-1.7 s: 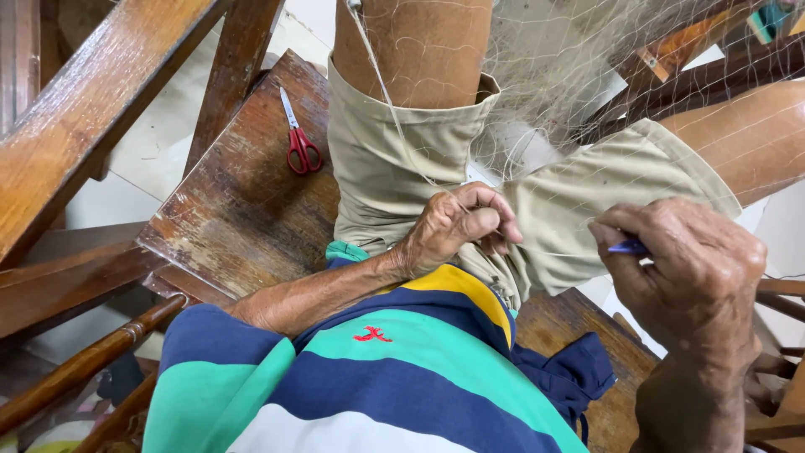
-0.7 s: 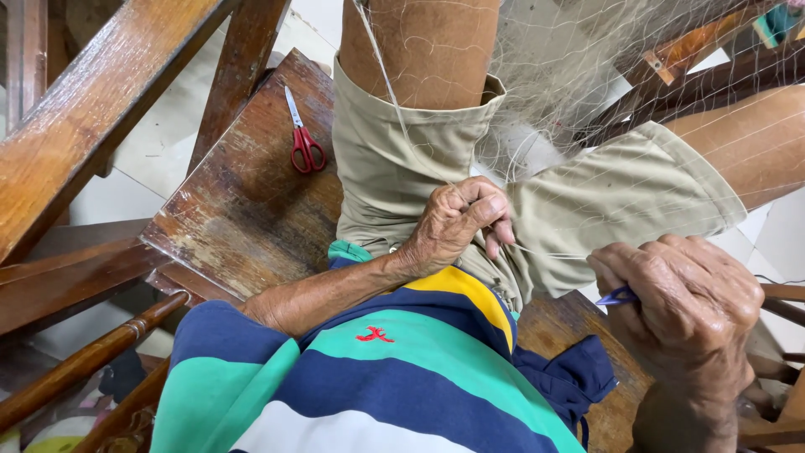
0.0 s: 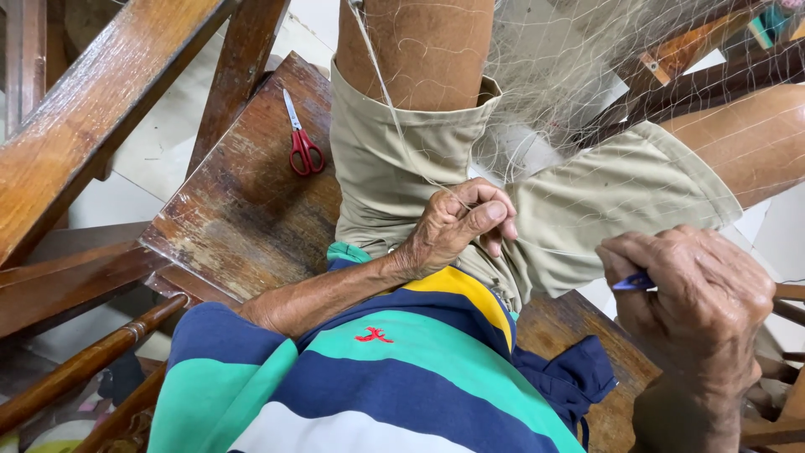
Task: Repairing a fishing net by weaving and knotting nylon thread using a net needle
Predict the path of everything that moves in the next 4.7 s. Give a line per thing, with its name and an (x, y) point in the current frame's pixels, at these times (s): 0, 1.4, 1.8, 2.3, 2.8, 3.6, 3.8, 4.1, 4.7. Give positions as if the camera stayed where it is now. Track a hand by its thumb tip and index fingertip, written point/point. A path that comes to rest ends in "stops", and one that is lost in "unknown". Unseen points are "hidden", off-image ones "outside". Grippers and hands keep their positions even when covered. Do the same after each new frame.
blue net needle: (634, 283) (648, 262) (739, 293) (728, 325) (717, 357) (589, 364) (582, 370) (582, 377) (559, 407)
nylon fishing net: (575, 82) (574, 84) (571, 83) (571, 81) (578, 76) (578, 76) (594, 87) (614, 92) (652, 101)
left hand: (502, 209)/(507, 218) (502, 212)/(511, 193) (501, 208)/(502, 200) (507, 212)/(517, 199) (553, 313)/(575, 281) (565, 344)/(595, 336) (567, 350)/(591, 346) (570, 360)/(593, 358) (548, 395)/(577, 395)
right hand: (633, 236)/(615, 256) (617, 248)/(648, 222) (727, 282)/(697, 264) (799, 324)/(740, 336) (705, 328)/(689, 324) (524, 259)/(520, 239) (521, 212)/(505, 180) (522, 190)/(499, 172) (519, 210)/(493, 181)

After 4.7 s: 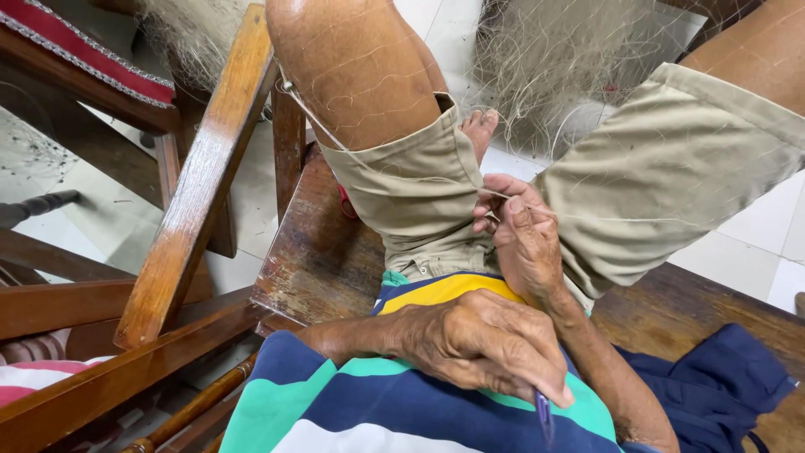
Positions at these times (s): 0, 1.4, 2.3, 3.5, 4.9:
blue net needle: (543, 410) (455, 188) (459, 183) (499, 188) (522, 208)
nylon fishing net: (566, 63) (503, 60) (541, 62) (582, 48) (548, 47)
left hand: (529, 398)/(565, 395) (443, 197)/(455, 182) (442, 196)/(452, 184) (479, 193)/(494, 185) (487, 207)/(501, 192)
right hand: (515, 204)/(491, 181) (511, 194)/(506, 196) (481, 231)/(479, 232) (486, 235)/(479, 235) (507, 221)/(516, 214)

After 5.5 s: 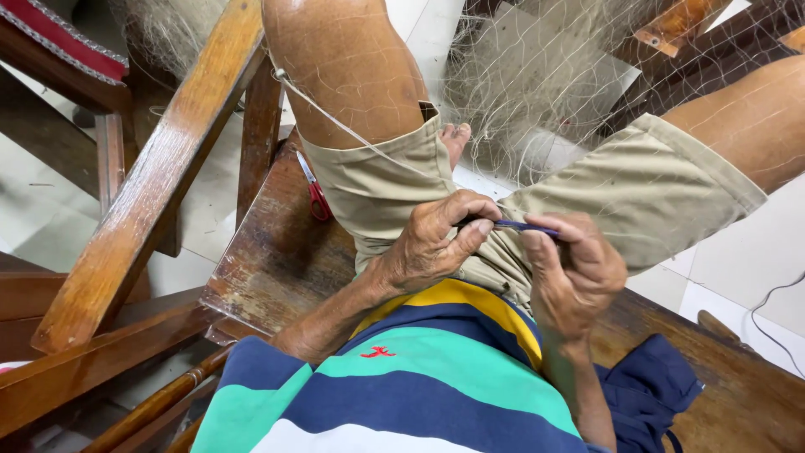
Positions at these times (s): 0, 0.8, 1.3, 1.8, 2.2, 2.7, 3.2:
blue net needle: (513, 225) (591, 284) (568, 290) (547, 295) (558, 301) (573, 309) (583, 314)
nylon fishing net: (547, 82) (545, 88) (534, 87) stops
left hand: (486, 219)/(497, 212) (495, 191)/(498, 204) (485, 187)/(490, 197) (483, 187)/(490, 196) (479, 181)/(491, 202) (476, 179)/(487, 197) (477, 177)/(485, 203)
right hand: (527, 231)/(532, 219) (637, 327)/(639, 313) (620, 310)/(612, 301) (522, 284)/(518, 276) (532, 284)/(526, 290) (543, 287)/(543, 290) (551, 288)/(553, 292)

